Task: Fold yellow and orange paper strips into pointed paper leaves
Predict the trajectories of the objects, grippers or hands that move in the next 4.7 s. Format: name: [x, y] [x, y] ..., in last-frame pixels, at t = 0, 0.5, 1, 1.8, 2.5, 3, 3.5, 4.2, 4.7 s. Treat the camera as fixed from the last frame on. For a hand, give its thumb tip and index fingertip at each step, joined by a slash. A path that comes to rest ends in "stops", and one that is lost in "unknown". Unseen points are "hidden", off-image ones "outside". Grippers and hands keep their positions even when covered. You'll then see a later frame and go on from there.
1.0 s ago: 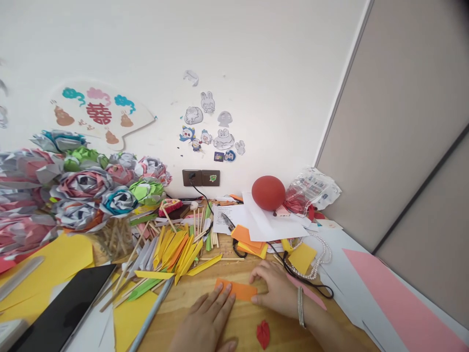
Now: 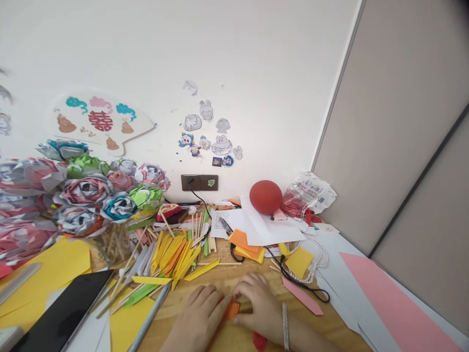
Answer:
orange paper strip: [232, 310] [221, 303] [226, 301] [226, 298] [228, 295] [229, 299] [229, 299] [237, 298] [232, 310]
left hand: [221, 308]/[233, 299] [220, 313]/[225, 327] [220, 323]/[224, 338] [225, 313]/[224, 323] [225, 316]/[224, 320] [225, 317]/[223, 320] [220, 309]/[220, 310] [226, 333]/[245, 318] [219, 314]/[232, 315]
right hand: [231, 325]/[232, 302] [241, 312]/[228, 319] [234, 324]/[235, 324] [233, 316]/[232, 317] [237, 336]/[236, 340] [251, 309]/[245, 309] [241, 337]/[229, 343] [252, 292]/[246, 279] [242, 339]/[233, 317]

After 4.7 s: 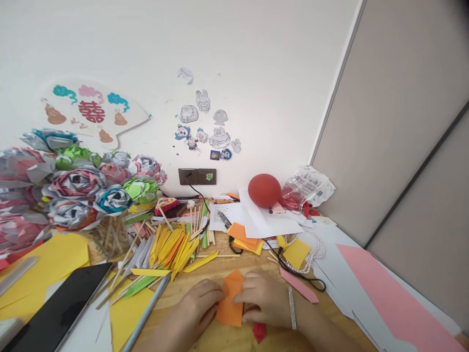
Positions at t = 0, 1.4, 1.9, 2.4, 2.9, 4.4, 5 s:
orange paper strip: [231, 299] [230, 296] [231, 295] [231, 296] [232, 297] [228, 289] [227, 289]
left hand: [218, 303]/[231, 304] [227, 308]/[222, 314] [228, 308]/[222, 313] [227, 310]/[222, 314] [227, 309]/[223, 314] [216, 293]/[216, 305] [216, 291]/[213, 301]
right hand: [241, 326]/[232, 306] [233, 308]/[238, 305] [239, 332]/[232, 330] [244, 335]/[238, 340] [251, 309]/[242, 308] [240, 298]/[244, 297] [240, 294]/[241, 294]

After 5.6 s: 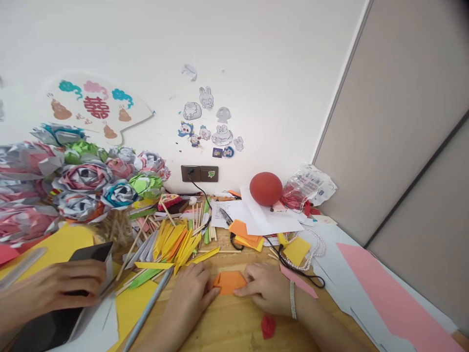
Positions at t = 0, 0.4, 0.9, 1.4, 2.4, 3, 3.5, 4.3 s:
orange paper strip: [229, 283] [229, 283] [226, 290] [235, 297] [229, 289] [229, 285] [228, 285] [232, 285]
left hand: [215, 287]/[209, 292] [215, 287]/[211, 288] [215, 281]/[217, 288] [226, 323]/[234, 311] [217, 289]/[221, 296] [216, 286]/[217, 296] [217, 283]/[214, 291] [215, 283]/[213, 290]
right hand: [241, 292]/[234, 297] [250, 293]/[242, 293] [239, 300]/[237, 299] [246, 288]/[231, 281] [240, 291]/[241, 291] [240, 288]/[242, 288] [242, 286]/[243, 288] [252, 290]/[237, 294]

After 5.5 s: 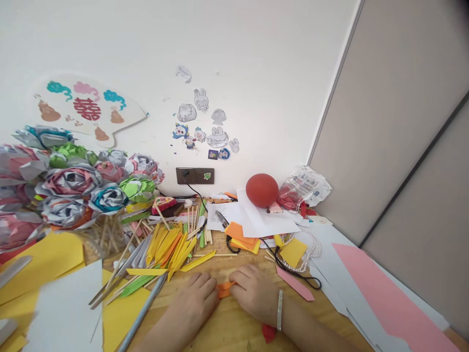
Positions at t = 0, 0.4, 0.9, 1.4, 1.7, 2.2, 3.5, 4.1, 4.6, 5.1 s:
orange paper strip: [225, 288] [223, 288] [225, 291] [226, 294] [226, 295] [183, 257] [177, 261] stops
orange paper strip: [240, 234] [240, 234] [240, 234] [240, 234] [240, 234] [240, 234] [244, 244] [224, 293] [225, 290] [227, 289]
left hand: [219, 290]/[214, 302] [211, 285]/[209, 293] [215, 293]/[212, 298] [214, 297]/[214, 310] [211, 298]/[212, 312] [170, 258]/[164, 245] [200, 289]/[204, 272] [212, 301]/[217, 307] unknown
right hand: [232, 287]/[233, 294] [233, 285]/[233, 287] [231, 290]/[232, 285] [228, 295]/[228, 299] [233, 292]/[228, 297] [256, 258]/[249, 241] [255, 257]/[247, 257] [234, 297]/[233, 301] [237, 287]/[231, 286] [237, 282]/[233, 285]

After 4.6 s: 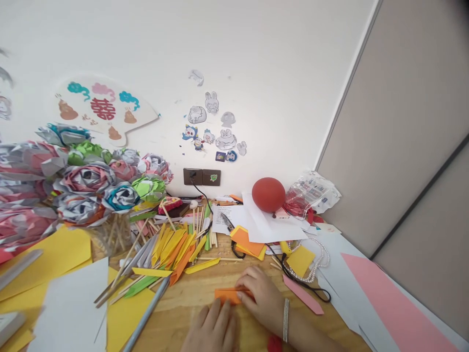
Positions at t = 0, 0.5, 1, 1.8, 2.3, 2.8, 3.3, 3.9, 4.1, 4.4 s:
orange paper strip: [230, 296] [233, 295] [234, 296] [237, 296] [236, 294] [236, 308] [230, 307] [229, 311] [230, 308] [230, 306]
right hand: [242, 294]/[236, 292] [242, 288]/[238, 291] [244, 288]/[243, 290] [242, 300]/[245, 286] [254, 299]/[256, 286] [233, 329]/[235, 311] [240, 316]/[234, 323] [233, 343]/[238, 334] [233, 340]/[241, 327] [230, 334]/[239, 320]

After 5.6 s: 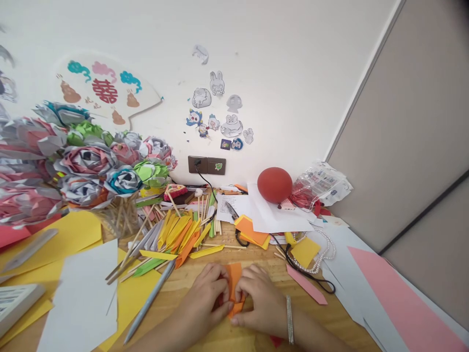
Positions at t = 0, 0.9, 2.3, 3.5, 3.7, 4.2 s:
orange paper strip: [234, 287] [234, 289] [235, 278] [234, 285] [234, 284] [233, 281]
left hand: [227, 301]/[227, 307] [232, 304]/[229, 300] [228, 294]/[225, 302] [230, 291]/[228, 299] stops
right hand: [229, 330]/[238, 302] [234, 315]/[244, 289] [232, 294]/[238, 299] [237, 301]/[242, 295] [239, 295]/[243, 293] [238, 291]/[242, 292]

